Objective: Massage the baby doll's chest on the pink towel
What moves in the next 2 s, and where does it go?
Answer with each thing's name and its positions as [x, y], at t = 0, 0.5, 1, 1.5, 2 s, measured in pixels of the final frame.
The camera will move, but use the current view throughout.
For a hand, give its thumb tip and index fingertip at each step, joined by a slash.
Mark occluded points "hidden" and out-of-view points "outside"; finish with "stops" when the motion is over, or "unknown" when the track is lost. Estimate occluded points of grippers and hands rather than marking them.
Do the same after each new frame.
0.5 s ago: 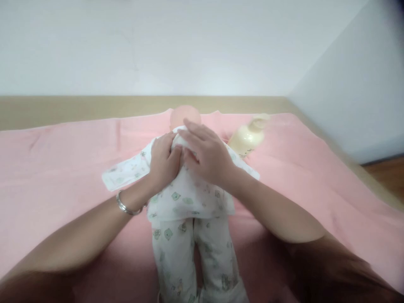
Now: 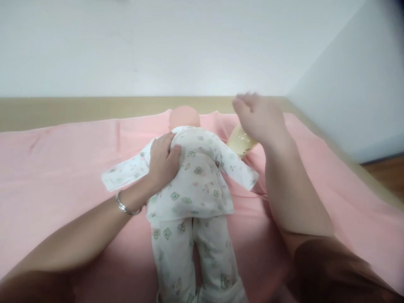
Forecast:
left hand: [177, 145]/[183, 141] [179, 126]/[180, 118] [225, 95]/[239, 100] [185, 119]/[202, 115] [118, 77]/[163, 62]
right hand: [239, 95]/[237, 108] [239, 105]/[242, 122] [237, 93]/[233, 115] [242, 106]/[237, 121] [236, 110]/[238, 104]

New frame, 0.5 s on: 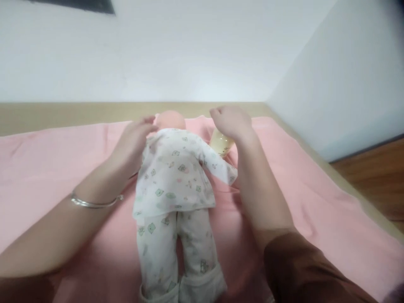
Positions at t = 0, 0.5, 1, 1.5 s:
left hand: [161, 129]/[163, 122] [198, 102]/[214, 106] [164, 123]/[181, 119] [100, 89]/[139, 77]
right hand: [215, 110]/[218, 125] [212, 100]/[213, 119] [218, 111]/[216, 124] [213, 114]/[216, 109]

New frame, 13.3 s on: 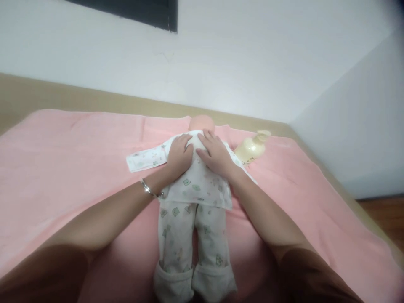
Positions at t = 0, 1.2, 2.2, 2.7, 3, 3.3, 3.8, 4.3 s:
left hand: [189, 146]/[193, 137] [190, 146]/[194, 138] [190, 146]/[193, 138] [189, 146]/[193, 138] [191, 143]/[197, 142] [196, 149]/[195, 139] [192, 143]/[193, 137] [197, 156]/[204, 146]
right hand: [198, 149]/[198, 135] [196, 154]/[194, 142] [199, 152]/[201, 138] [202, 147]/[203, 136] [195, 158]/[191, 143] [205, 144]/[206, 135] [198, 156]/[202, 143] [205, 145]/[206, 146]

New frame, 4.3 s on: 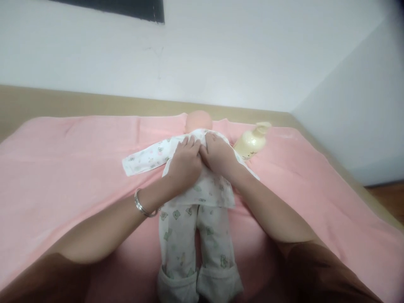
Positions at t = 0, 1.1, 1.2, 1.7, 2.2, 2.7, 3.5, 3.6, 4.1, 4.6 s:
left hand: [194, 155]/[201, 143] [192, 147]/[192, 135] [190, 144]/[192, 135] [193, 147]/[192, 136] [187, 140]/[192, 136] [188, 141]/[190, 135] [188, 141]/[192, 137] [187, 140]/[192, 136] [195, 150]/[197, 139] [188, 143]/[191, 135]
right hand: [202, 143]/[203, 143] [200, 143]/[206, 134] [199, 146]/[206, 135] [201, 140]/[205, 133] [194, 154]/[200, 135] [200, 144]/[202, 131] [193, 161]/[193, 145] [196, 150]/[199, 136] [201, 143]/[204, 135] [195, 152]/[194, 137]

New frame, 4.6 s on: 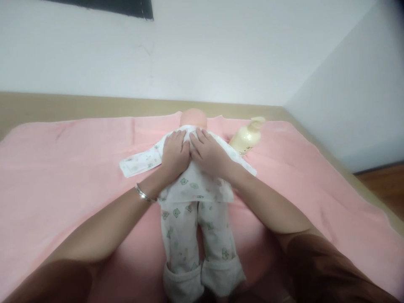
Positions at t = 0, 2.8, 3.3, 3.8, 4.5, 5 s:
left hand: [185, 142]/[187, 134] [184, 143]/[188, 136] [185, 144]/[189, 135] [184, 143]/[186, 135] [181, 140]/[188, 137] [198, 126]/[201, 119]

